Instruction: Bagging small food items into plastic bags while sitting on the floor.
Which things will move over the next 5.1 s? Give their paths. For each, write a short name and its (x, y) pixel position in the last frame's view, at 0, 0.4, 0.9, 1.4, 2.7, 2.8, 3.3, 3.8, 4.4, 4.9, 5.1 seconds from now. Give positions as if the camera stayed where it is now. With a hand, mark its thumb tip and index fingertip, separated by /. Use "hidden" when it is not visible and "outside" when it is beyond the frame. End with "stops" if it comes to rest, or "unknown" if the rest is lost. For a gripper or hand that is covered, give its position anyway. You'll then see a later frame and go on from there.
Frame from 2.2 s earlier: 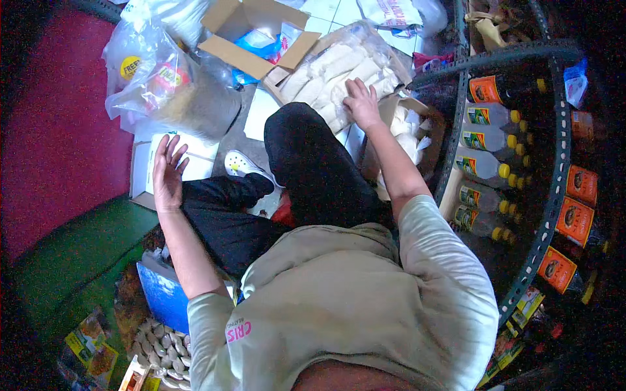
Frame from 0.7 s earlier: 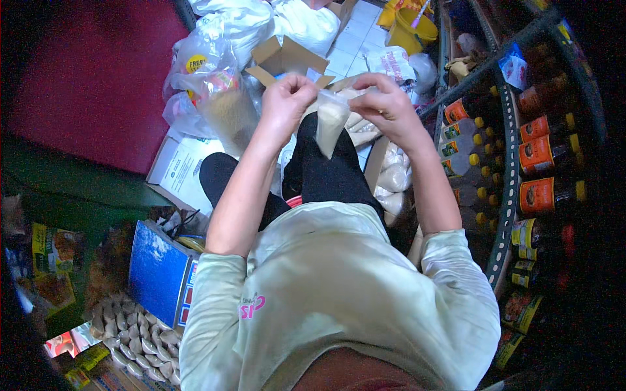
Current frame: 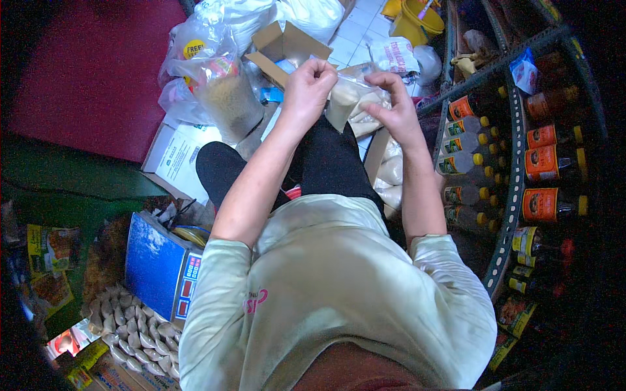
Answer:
small clear bag of pale grains: (341, 104) (350, 102) (325, 107) (323, 79) (345, 125) (344, 120) (342, 117) (334, 111) (350, 123) (340, 116) (331, 111)
left hand: (334, 74)/(334, 79) (324, 78)/(321, 61) (356, 77)/(355, 80) (322, 9)/(328, 42) (361, 102)/(358, 95) (367, 121)/(359, 84) (348, 125)/(345, 98) (355, 87)/(359, 91) (360, 121)/(365, 119) (355, 94)/(361, 92) (338, 83)/(344, 92)
right hand: (363, 102)/(366, 91) (354, 73)/(352, 71) (339, 63)/(331, 60) (362, 80)/(323, 62) (356, 105)/(352, 89) (353, 98)/(353, 91) (342, 95)/(338, 90) (362, 71)/(359, 71) (352, 92)/(351, 92) (365, 71)/(363, 72) (360, 54)/(355, 55)

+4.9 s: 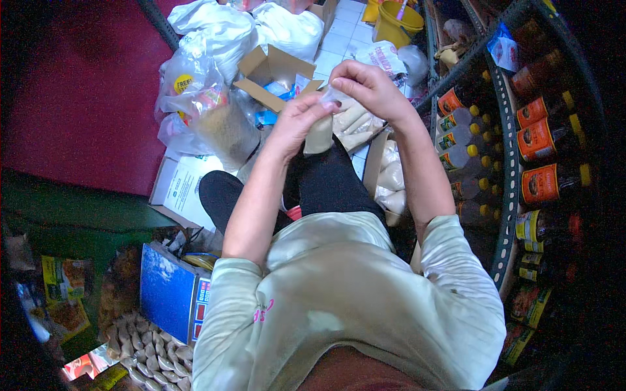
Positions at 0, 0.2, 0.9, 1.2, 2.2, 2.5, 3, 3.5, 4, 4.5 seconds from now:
small clear bag of pale grains: (319, 131) (307, 129) (317, 132) (315, 135) (263, 151) (237, 160) (251, 149) (245, 143) (213, 128) (239, 125)
left hand: (330, 107)/(337, 104) (310, 100)/(318, 107) (327, 115)/(333, 111) (306, 105)/(319, 110) (213, 122)/(224, 122) (184, 145)/(194, 145) (223, 133)/(233, 133) (247, 131)/(244, 112) (178, 99)/(198, 91) (179, 104)/(195, 108)
right hand: (335, 83)/(334, 84) (324, 68)/(321, 69) (304, 100)/(305, 100) (323, 80)/(320, 83) (295, 138)/(264, 158) (268, 169)/(265, 145) (268, 125)/(258, 118) (223, 124)/(226, 114) (181, 79)/(199, 79) (292, 113)/(250, 145)

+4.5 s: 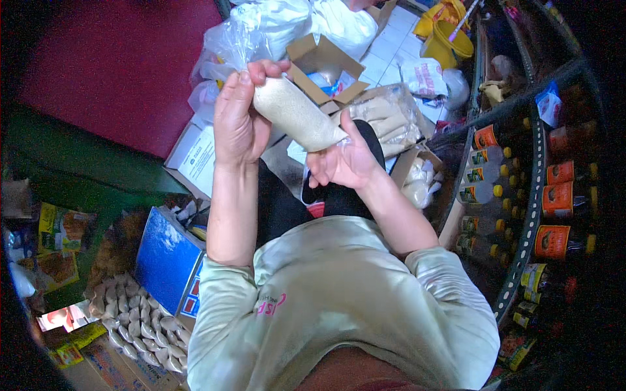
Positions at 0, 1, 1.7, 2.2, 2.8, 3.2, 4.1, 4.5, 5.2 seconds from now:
small clear bag of pale grains: (297, 113) (357, 163) (360, 111) (365, 160) (369, 144) (368, 140) (374, 144) stops
left hand: (243, 74)/(259, 83) (346, 147)/(353, 137) (325, 118)/(324, 104) (372, 140)/(380, 131) (368, 129)/(369, 125) (365, 127)/(365, 120) (374, 121)/(377, 124) (372, 120)/(378, 120) (367, 130)/(357, 105)
right hand: (348, 114)/(300, 136) (359, 141)/(347, 163) (363, 126)/(358, 119) (387, 124)/(382, 111) (376, 128)/(374, 129) (373, 135)/(373, 128) (385, 131)/(387, 127) (382, 122)/(385, 117) (360, 157)/(374, 132)

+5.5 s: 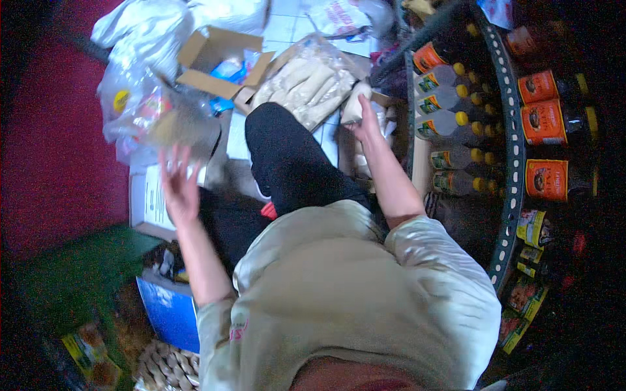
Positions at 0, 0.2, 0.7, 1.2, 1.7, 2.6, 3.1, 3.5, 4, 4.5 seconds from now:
small clear bag of pale grains: (355, 105) (367, 122) hidden hidden hidden hidden hidden hidden hidden hidden
small clear bag of pale grains: hidden hidden hidden (315, 86) (278, 104) (284, 107) (285, 107) (283, 124) (279, 91) (290, 96)
left hand: (161, 173)/(165, 147) (145, 218)/(152, 194) (150, 205)/(158, 186) (153, 204)/(160, 182) (303, 120)/(279, 72) (307, 119)/(285, 93) (304, 117)/(279, 97) (296, 118)/(285, 73) (247, 23)/(262, 44) (273, 22)/(283, 36)
right hand: (356, 96)/(353, 96) (371, 108)/(363, 112) (339, 103)/(344, 88) (309, 74)/(312, 70) (300, 59)/(296, 57) (305, 105)/(303, 90) (313, 129)/(311, 55) (280, 107)/(278, 93) (331, 88)/(288, 78) (333, 93)/(279, 79)

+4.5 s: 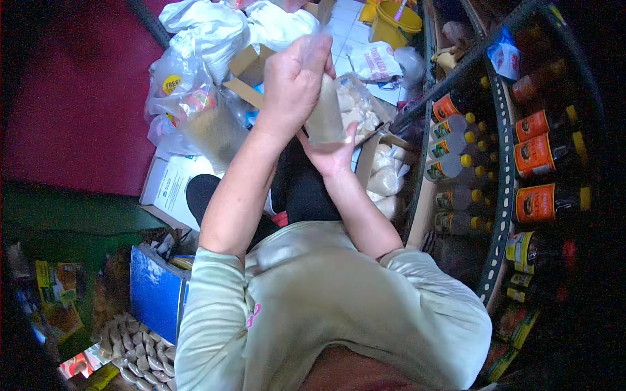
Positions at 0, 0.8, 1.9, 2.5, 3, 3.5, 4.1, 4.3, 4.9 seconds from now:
small clear bag of pale grains: (325, 112) (322, 149) (311, 135) (308, 129) (320, 116) (320, 140) (312, 144) (311, 140) (313, 139)
left hand: (327, 48)/(331, 61) (333, 125)/(335, 118) (329, 127)/(332, 122) (308, 82)/(318, 95) (298, 66)/(311, 84) (321, 117)/(324, 121) (313, 120)/(322, 121) (318, 127)/(323, 116) (314, 115)/(323, 117)
right hand: (359, 122)/(317, 101) (332, 132)/(326, 114) (317, 109)/(313, 103) (338, 80)/(329, 76) (354, 123)/(315, 108) (354, 109)/(341, 90) (316, 111)/(319, 107) (314, 116)/(319, 109) (326, 101)/(321, 101)

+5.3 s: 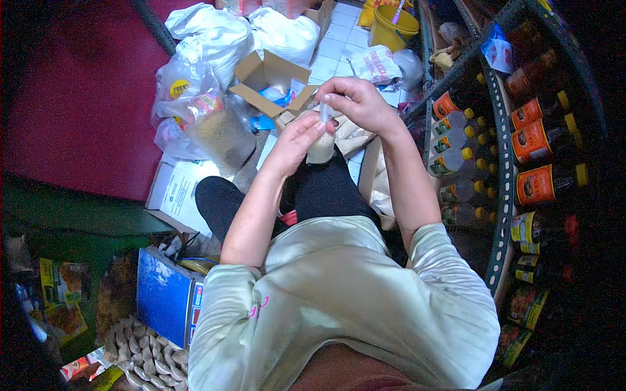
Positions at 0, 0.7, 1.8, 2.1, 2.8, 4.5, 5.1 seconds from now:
small clear bag of pale grains: (321, 143) (317, 128) (339, 149) (332, 151) (324, 143) (315, 143) (322, 105)
left hand: (324, 124)/(331, 130) (271, 94)/(283, 99) (339, 138)/(340, 136) (332, 136)/(335, 131) (342, 134)/(340, 124) (296, 144)/(297, 138) (299, 80)/(299, 71)
right hand: (327, 98)/(320, 97) (354, 140)/(333, 130) (347, 146)/(345, 117) (339, 138)/(337, 131) (334, 106)/(336, 103) (311, 149)/(319, 149) (311, 119)/(310, 115)

